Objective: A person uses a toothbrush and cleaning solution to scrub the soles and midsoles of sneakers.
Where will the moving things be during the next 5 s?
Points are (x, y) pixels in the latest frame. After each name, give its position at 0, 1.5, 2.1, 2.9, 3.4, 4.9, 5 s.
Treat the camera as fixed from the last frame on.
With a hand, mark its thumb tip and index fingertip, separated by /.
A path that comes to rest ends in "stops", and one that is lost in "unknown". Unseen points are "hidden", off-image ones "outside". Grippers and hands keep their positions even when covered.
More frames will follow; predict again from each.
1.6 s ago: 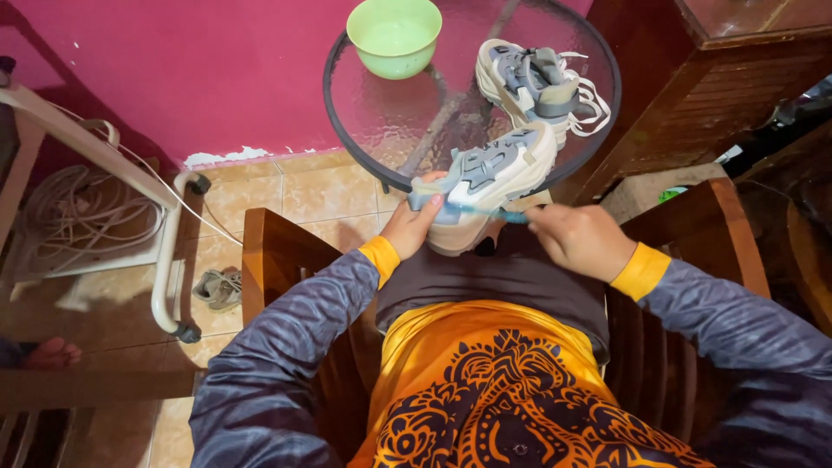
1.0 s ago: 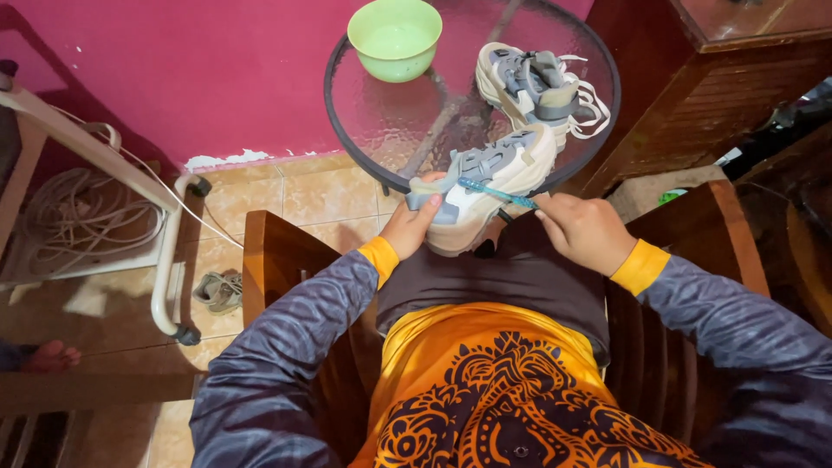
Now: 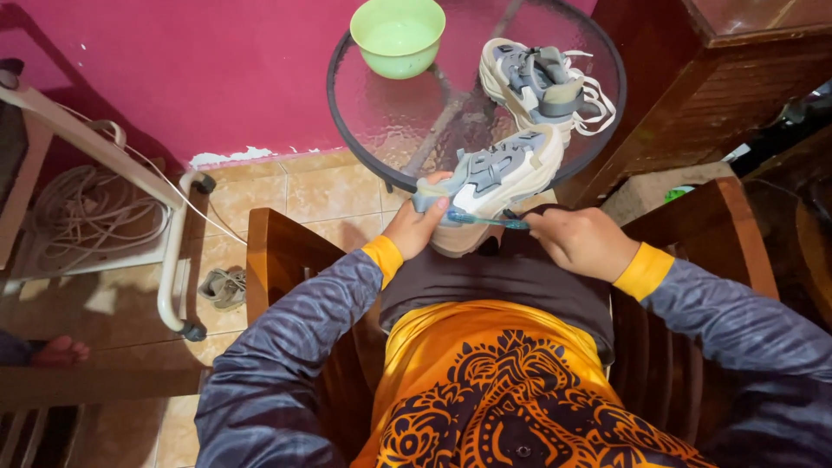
blue toothbrush: (491, 221) (505, 198) (504, 191) (499, 208) (494, 219) (489, 225) (497, 209)
right hand: (534, 234)/(528, 220) (536, 216)/(528, 202) (544, 212)/(535, 200) (534, 222)/(529, 210) (533, 232)/(525, 219) (534, 235)/(523, 223) (533, 221)/(525, 206)

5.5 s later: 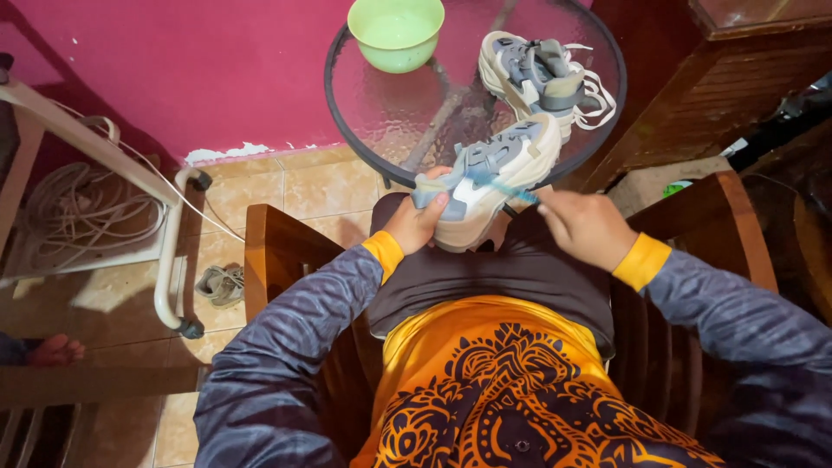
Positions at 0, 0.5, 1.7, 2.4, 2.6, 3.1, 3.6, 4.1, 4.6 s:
blue toothbrush: (508, 190) (494, 216) (491, 219) (494, 221) (507, 201) (501, 215) (506, 203) stops
left hand: (447, 194)/(450, 172) (443, 194)/(447, 174) (431, 182)/(442, 168) (436, 185)/(445, 168) stops
right hand: (540, 211)/(539, 202) (532, 227)/(530, 217) (533, 230)/(527, 221) (540, 229)/(527, 216) (549, 213)/(539, 202) (545, 221)/(530, 210) (548, 214)/(538, 205) (546, 217)/(534, 206) (546, 218)/(532, 202)

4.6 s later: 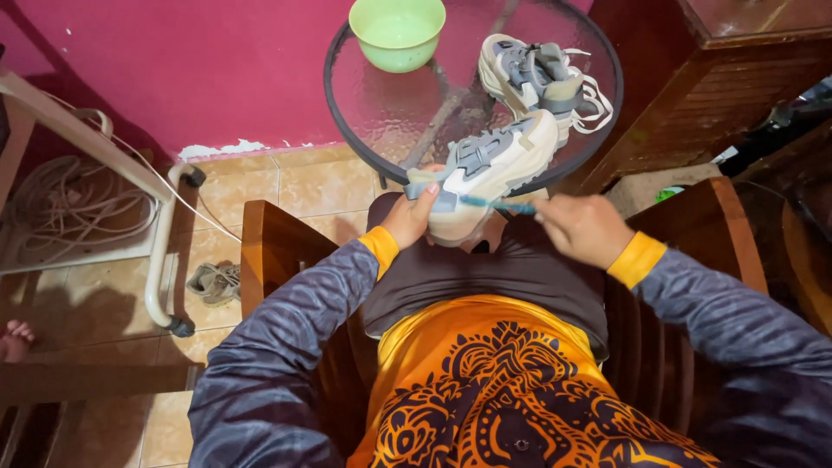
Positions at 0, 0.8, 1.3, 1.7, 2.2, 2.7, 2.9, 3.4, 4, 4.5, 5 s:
blue toothbrush: (503, 205) (499, 216) (506, 205) (504, 206) (496, 217) (502, 206) (499, 213) (509, 200) (507, 195) (526, 168) (513, 185)
left hand: (439, 181)/(446, 168) (437, 180)/(442, 171) (440, 182)/(444, 171) (446, 188)/(441, 171) (444, 187)/(440, 171) (451, 189)/(446, 170) (453, 192)/(447, 172) (442, 188)/(441, 172) (445, 186)/(444, 168) (445, 182)/(444, 169) (450, 181)/(446, 174)
right hand: (544, 219)/(530, 204) (541, 224)/(529, 212) (546, 216)/(533, 204) (546, 218)/(531, 205) (537, 223)/(522, 212) (541, 214)/(528, 203) (540, 219)/(524, 208) (549, 209)/(539, 199) (546, 209)/(541, 201) (556, 193)/(551, 180) (546, 207)/(540, 196)

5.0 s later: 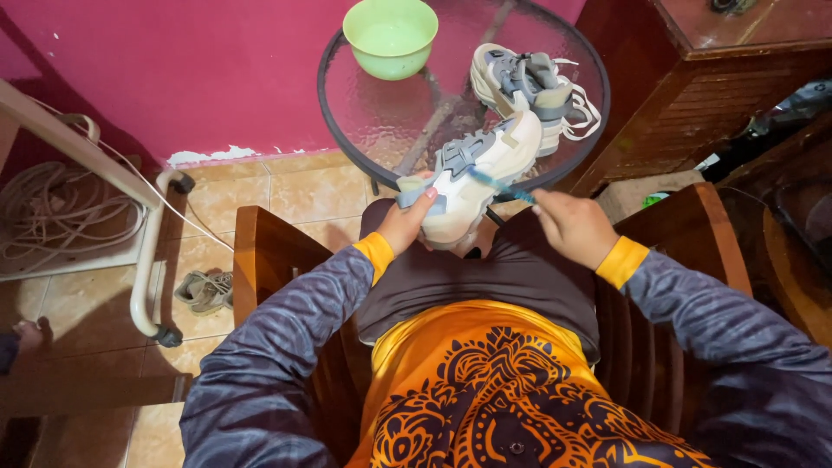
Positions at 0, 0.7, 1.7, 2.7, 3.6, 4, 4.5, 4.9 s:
blue toothbrush: (506, 189) (524, 173) (521, 190) (516, 192) stops
right hand: (538, 211)/(532, 199) (561, 193)/(557, 187) (567, 193)/(555, 182) (562, 194)/(553, 185) (553, 197)/(547, 189) (551, 199)/(547, 189) stops

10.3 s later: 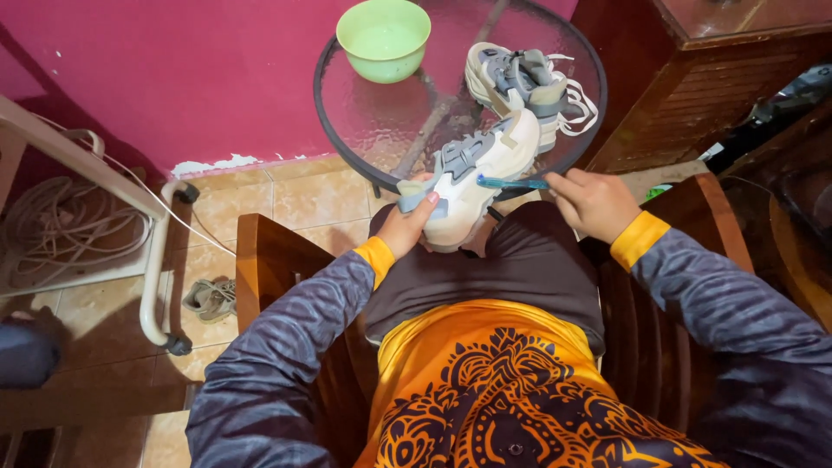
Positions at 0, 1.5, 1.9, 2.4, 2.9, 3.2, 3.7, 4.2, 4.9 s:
blue toothbrush: (516, 183) (510, 186) (511, 184) (509, 191) (509, 193) (527, 165) (517, 179) (515, 186) (534, 170)
right hand: (557, 191)/(549, 182) (546, 204)/(539, 193) (548, 202)/(542, 190) (547, 203)/(539, 190) (549, 203)/(541, 192) (563, 185)/(558, 173) (555, 195)/(550, 185) (558, 200)/(549, 190) (577, 184)/(565, 171)

